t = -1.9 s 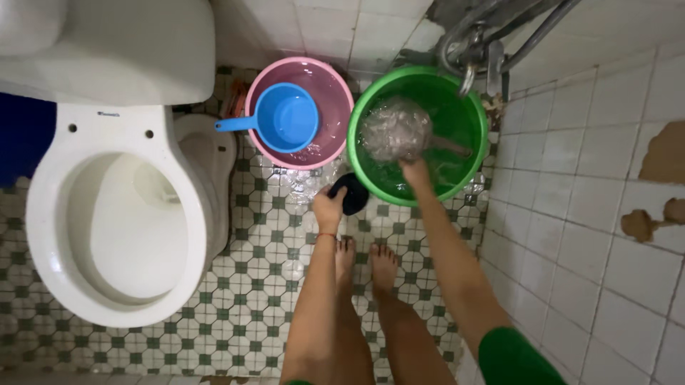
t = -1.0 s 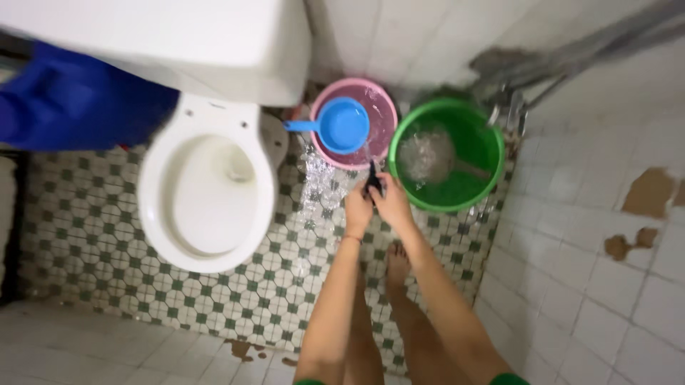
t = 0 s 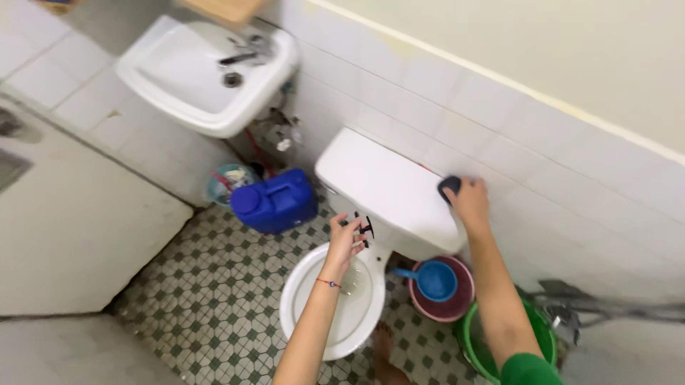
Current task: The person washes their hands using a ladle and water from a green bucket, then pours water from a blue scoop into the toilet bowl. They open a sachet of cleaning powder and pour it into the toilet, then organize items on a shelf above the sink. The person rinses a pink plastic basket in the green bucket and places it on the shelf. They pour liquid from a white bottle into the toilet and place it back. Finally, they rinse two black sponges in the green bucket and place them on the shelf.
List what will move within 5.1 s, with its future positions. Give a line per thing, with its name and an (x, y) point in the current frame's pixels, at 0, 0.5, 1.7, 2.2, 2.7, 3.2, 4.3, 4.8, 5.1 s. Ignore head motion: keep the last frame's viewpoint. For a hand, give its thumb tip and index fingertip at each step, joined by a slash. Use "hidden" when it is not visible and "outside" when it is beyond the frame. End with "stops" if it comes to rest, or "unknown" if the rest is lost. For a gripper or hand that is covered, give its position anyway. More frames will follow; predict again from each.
flat black soap dish tray: (363, 230) (343, 192) outside outside outside outside outside outside outside
rounded black soap case: (451, 189) (442, 177) (248, 20) outside outside outside outside outside outside
left hand: (357, 221)/(348, 215) (336, 192)/(340, 187) outside outside outside outside outside outside (235, 99)/(244, 104)
right hand: (446, 190)/(463, 177) (416, 171)/(423, 163) (254, 19)/(271, 17) outside outside outside outside (245, 12)/outside (282, 118)/(284, 120)

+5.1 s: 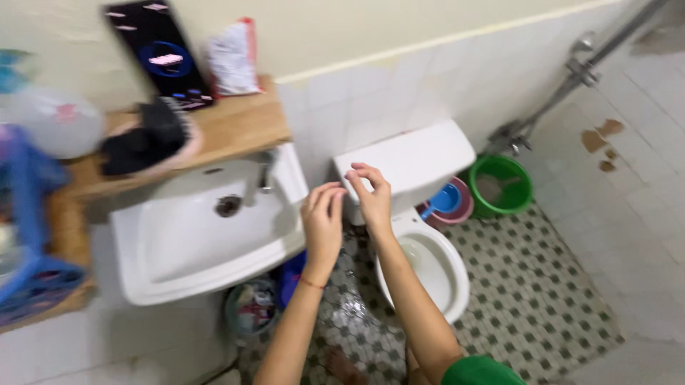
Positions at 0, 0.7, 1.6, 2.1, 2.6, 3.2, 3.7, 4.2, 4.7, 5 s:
blue plastic water scoop: (444, 199) (444, 199) (444, 199) (444, 199) (463, 213) (491, 235) (512, 229) (474, 168) (387, 152) (384, 158)
pink plastic bucket: (449, 204) (449, 204) (449, 204) (452, 180) (482, 206) (506, 215) stops
left hand: (338, 193)/(341, 191) (532, 194)/(531, 191) (475, 184)/(474, 183) (463, 211)/(456, 206) (502, 234)/(497, 230) (481, 246)/(468, 245) (494, 249)/(484, 244) (471, 186)/(453, 174) (385, 173)/(358, 165) (383, 181)/(355, 172)
right hand: (352, 174)/(351, 175) (556, 198)/(548, 191) (485, 172)/(480, 171) (461, 205)/(458, 204) (465, 221)/(464, 224) (490, 240)/(486, 238) (511, 229)/(501, 220) (455, 154)/(451, 158) (392, 134)/(389, 133) (403, 112)/(402, 114)

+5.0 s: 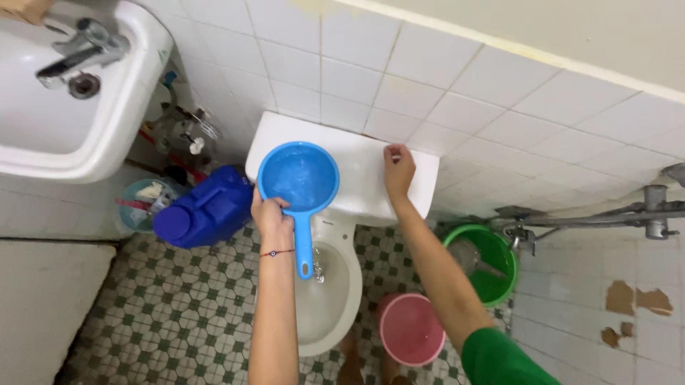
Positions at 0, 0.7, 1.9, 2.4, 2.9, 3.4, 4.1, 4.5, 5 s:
blue plastic water scoop: (299, 179) (306, 148) (283, 150) (312, 156) (317, 161) (317, 170) (322, 164) (330, 169) (340, 157)
left hand: (284, 203)/(265, 171) (288, 174)/(263, 149) (309, 162)/(322, 161) (319, 171)/(321, 175) (323, 183)/(327, 181) (323, 190)/(330, 188) (330, 182)/(329, 179) (335, 188)/(333, 182) (339, 188)/(338, 179)
right hand: (386, 150)/(386, 150) (329, 182)/(320, 186) (310, 157)/(318, 166) (327, 180)/(329, 194) (333, 188)/(332, 196) (332, 192)/(331, 198) (339, 186)/(340, 193) (342, 190)/(338, 196) (349, 175)/(345, 178)

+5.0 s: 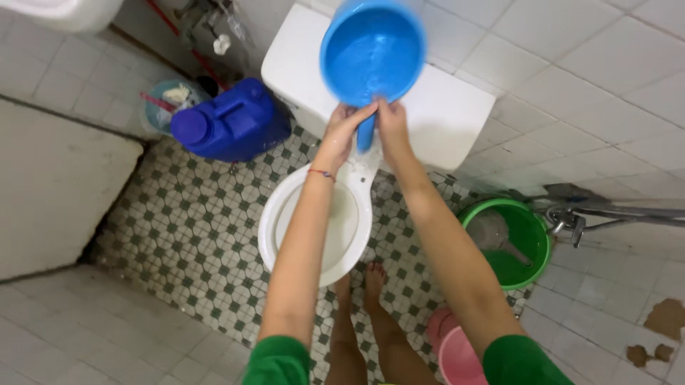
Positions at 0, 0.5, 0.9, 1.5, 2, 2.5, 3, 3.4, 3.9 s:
blue plastic water scoop: (372, 53) (317, 66) (241, 122) (254, 193) (351, 254) (478, 228) (403, 243) (380, 230) (375, 223)
left hand: (365, 103)/(366, 94) (303, 102)/(301, 91) (238, 147)/(243, 137) (246, 233)/(261, 223) (318, 263)/(330, 256) (390, 252)/(375, 235) (396, 263)/(392, 268) (376, 247)/(376, 250) (372, 240)/(373, 246)
right hand: (379, 93)/(374, 97) (287, 76)/(289, 70) (226, 148)/(231, 140) (243, 249)/(251, 232) (349, 280)/(340, 268) (436, 247)/(435, 238) (424, 254)/(408, 271) (395, 204)/(397, 203) (380, 187)/(377, 182)

